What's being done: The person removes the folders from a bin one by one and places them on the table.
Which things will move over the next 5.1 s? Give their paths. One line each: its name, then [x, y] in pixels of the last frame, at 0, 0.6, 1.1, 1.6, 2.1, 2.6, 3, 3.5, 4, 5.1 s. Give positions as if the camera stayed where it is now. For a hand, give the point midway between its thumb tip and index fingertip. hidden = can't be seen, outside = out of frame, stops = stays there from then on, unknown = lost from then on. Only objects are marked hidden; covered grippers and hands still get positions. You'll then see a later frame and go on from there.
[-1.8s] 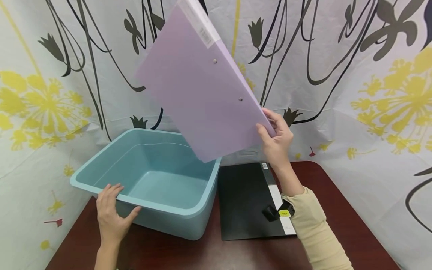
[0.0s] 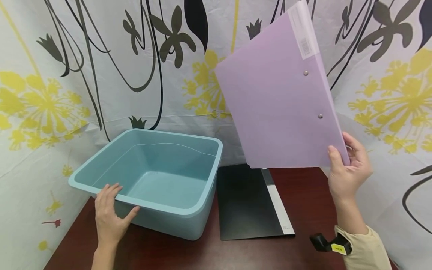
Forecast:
purple folder: [282, 99] [289, 116] [295, 131] [297, 146] [305, 158] [309, 170] [313, 178] [312, 183] [310, 188] [307, 194]
right hand: [340, 140] [344, 151] [345, 159] [347, 168] [352, 174] [357, 182] [360, 187] [356, 189] [357, 192] [356, 206]

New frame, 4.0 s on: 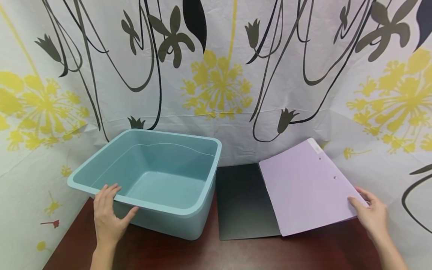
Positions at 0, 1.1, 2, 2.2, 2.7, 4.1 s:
purple folder: [309, 188] [307, 194] stops
right hand: [356, 192] [355, 205] stops

